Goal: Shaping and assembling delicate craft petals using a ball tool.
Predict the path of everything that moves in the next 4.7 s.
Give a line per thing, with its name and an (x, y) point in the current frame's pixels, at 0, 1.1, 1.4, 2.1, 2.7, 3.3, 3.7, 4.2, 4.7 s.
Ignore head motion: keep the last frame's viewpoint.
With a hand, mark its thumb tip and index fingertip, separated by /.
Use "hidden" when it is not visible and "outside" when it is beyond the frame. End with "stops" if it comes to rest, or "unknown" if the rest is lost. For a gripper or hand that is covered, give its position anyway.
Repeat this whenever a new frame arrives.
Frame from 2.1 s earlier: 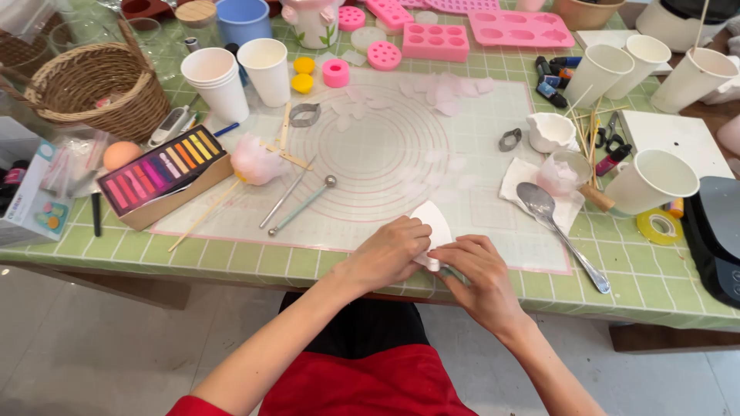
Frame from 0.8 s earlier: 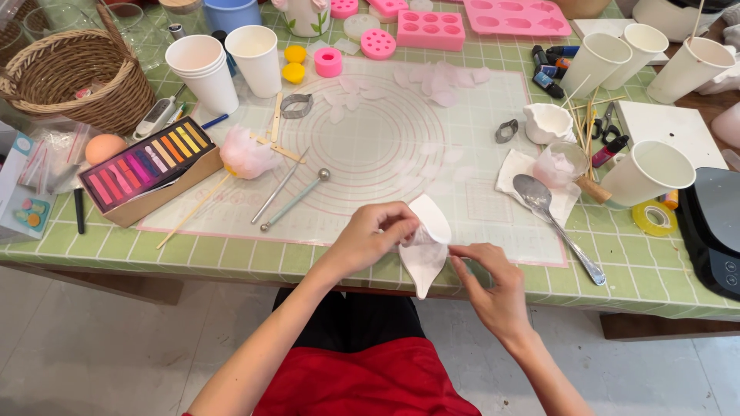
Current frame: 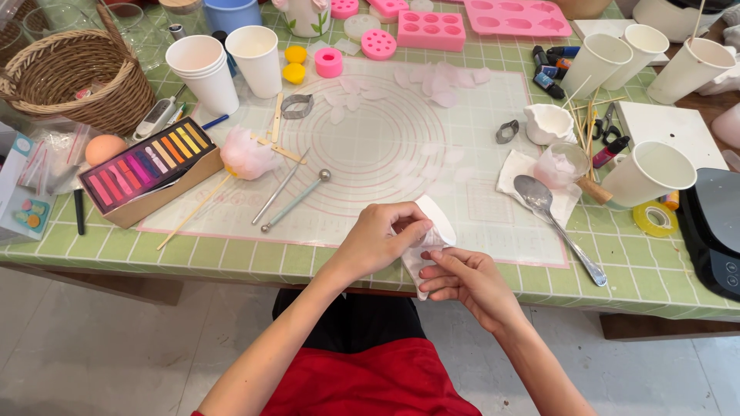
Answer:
thin pale pink petal: (430, 246) (488, 255) (480, 248) (472, 242) (475, 242) stops
metal ball tool with pale blue handle: (296, 201) (296, 201) (296, 201) (305, 194) (448, 242) (443, 233) (442, 245) (440, 232) (446, 242)
left hand: (426, 225)/(426, 229) (474, 252)/(477, 242) (470, 235)/(474, 230) (324, 193)/(311, 186) (447, 249)/(446, 237) (448, 238)/(436, 240) (444, 250)/(431, 244) (437, 235)/(430, 228) (451, 252)/(441, 244)
right hand: (441, 255)/(425, 259) (504, 267)/(489, 279) (506, 214)/(444, 208) (518, 200)/(450, 185) (526, 202)/(459, 187) (526, 204)/(460, 190) (534, 203)/(460, 188) (524, 202)/(454, 193) (531, 203)/(456, 192)

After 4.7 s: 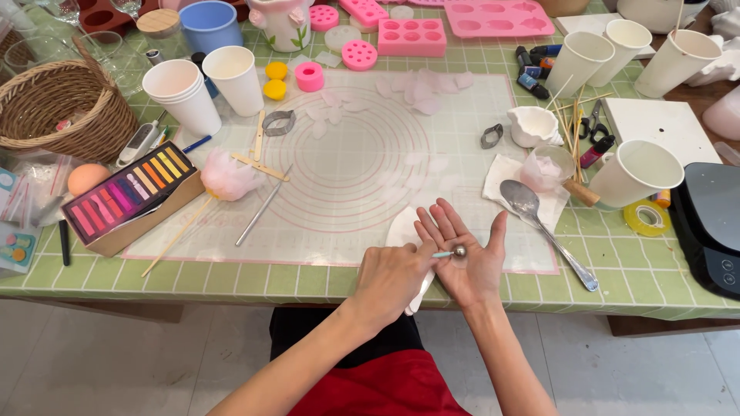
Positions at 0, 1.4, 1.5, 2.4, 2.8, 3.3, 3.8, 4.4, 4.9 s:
thin pale pink petal: (459, 253) (462, 255) (463, 256) (462, 254) (458, 254) (462, 249) (459, 248) (426, 250) (412, 232)
metal ball tool with pale blue handle: (424, 257) (420, 255) (420, 254) (435, 252) (422, 262) (422, 257) (289, 223) (272, 228) (272, 228)
left hand: (433, 265)/(422, 257) (431, 254)/(410, 261) (429, 249)/(408, 259) (437, 249)/(424, 256) (432, 264)/(413, 266) (429, 250)/(409, 263) (300, 221)/(289, 222) (423, 237)/(409, 225) (407, 223)/(395, 225)
right hand: (510, 211)/(437, 202) (505, 210)/(441, 204) (507, 210)/(441, 204) (507, 210)/(443, 203) (510, 212)/(442, 203) (502, 211)/(444, 207) (504, 208)/(453, 189) (470, 209)/(429, 178) (438, 227)/(405, 222)

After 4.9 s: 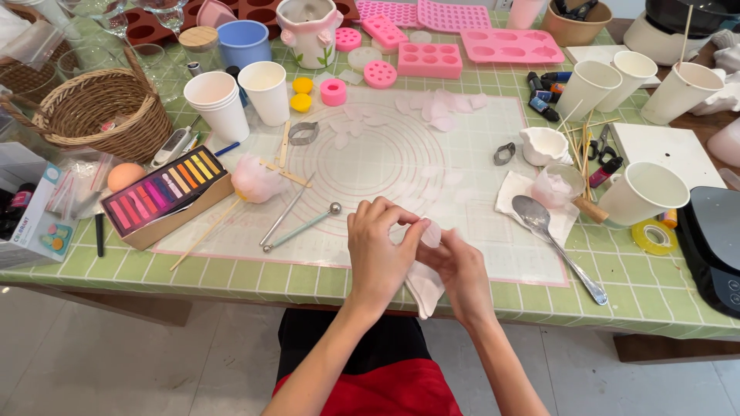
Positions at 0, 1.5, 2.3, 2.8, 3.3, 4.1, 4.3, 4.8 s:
thin pale pink petal: (430, 233) (420, 248) (420, 241) (433, 226) (438, 224) (440, 226) (442, 226) (347, 151)
left hand: (427, 224)/(415, 226) (408, 235)/(418, 234) (411, 222)/(416, 226) (428, 212)/(432, 209) (432, 215)/(438, 209) (434, 223)/(426, 226) (444, 225)/(433, 224) (350, 149)/(340, 153)
right hand: (454, 230)/(422, 225) (433, 257)/(414, 257) (433, 246)/(416, 241) (444, 224)/(429, 225) (437, 236)/(431, 224) (445, 230)/(443, 223) (447, 229)/(445, 219) (462, 238)/(465, 220)

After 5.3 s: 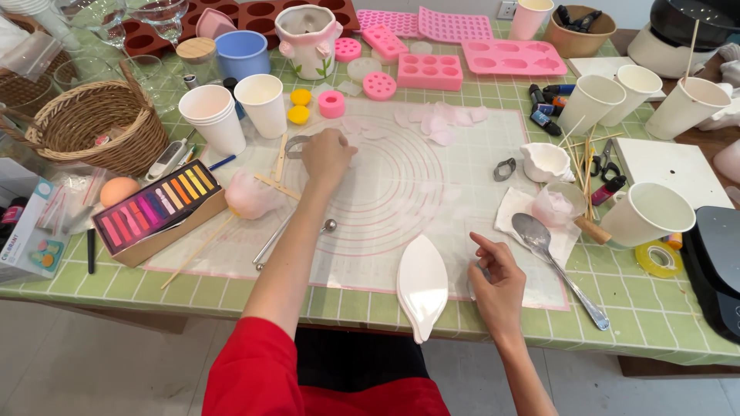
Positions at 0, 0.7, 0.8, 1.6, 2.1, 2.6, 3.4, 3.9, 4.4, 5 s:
thin pale pink petal: hidden (413, 204) (413, 204) (411, 203) (413, 207) (443, 242) (390, 252) (395, 296) (417, 297) (416, 298)
left hand: (355, 150)/(346, 149) (400, 203)/(413, 199) (400, 203)/(412, 200) (405, 205)/(407, 201) (413, 189)/(409, 191) (441, 229)/(439, 229) (386, 232)/(386, 233) (392, 276)/(391, 277) (418, 292)/(417, 287) (416, 293)/(415, 288)
right hand: (472, 270)/(471, 235) (468, 264)/(472, 238) (468, 265)/(472, 237) (470, 262)/(469, 242) (461, 251)/(460, 235) (431, 246)/(436, 224) (418, 354)/(407, 301) (451, 267)/(440, 270) (479, 237)/(459, 249) (474, 244)/(452, 250)

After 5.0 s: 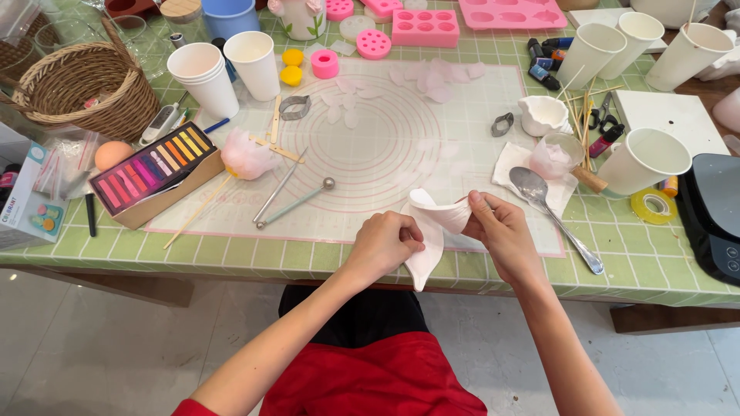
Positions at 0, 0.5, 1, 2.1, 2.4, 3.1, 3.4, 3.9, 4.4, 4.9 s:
white leaf-shaped silicone veiner mold: (429, 231) (421, 237) (422, 237) (423, 237) (419, 238) (419, 235) (417, 237) (417, 239) stops
left hand: (418, 248)/(417, 243) (396, 220)/(400, 202) (400, 239)/(405, 225) (422, 295)/(421, 273) (417, 282)/(421, 268) (414, 281)/(422, 262) (406, 282)/(415, 271) (409, 282)/(416, 272) (412, 289)/(422, 275) (406, 287)/(417, 274)
right hand: (475, 195)/(454, 204) (443, 243)/(434, 240) (432, 277)/(422, 262) (439, 290)/(429, 260) (437, 287)/(427, 263) (438, 279)/(433, 273) (440, 282)/(430, 273) (442, 278)/(429, 266) (440, 281)/(434, 271) (439, 281)/(429, 268)

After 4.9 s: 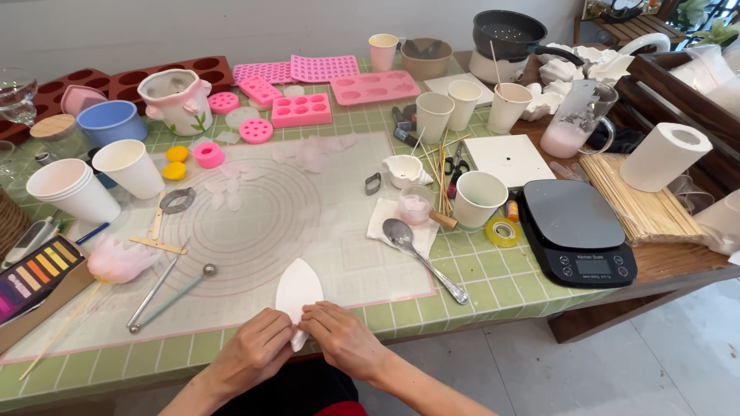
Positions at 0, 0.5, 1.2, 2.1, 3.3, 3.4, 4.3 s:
left hand: (288, 348)/(293, 333) (282, 337)/(281, 328) (281, 326)/(282, 310) (283, 325)/(279, 314) (289, 326)/(286, 311) (291, 323)/(286, 315) (305, 329)/(286, 323)
right hand: (318, 335)/(305, 324) (314, 325)/(298, 316) (320, 324)/(301, 304) (322, 329)/(301, 301) (320, 319)/(303, 303) (318, 321)/(304, 304) (309, 326)/(300, 302)

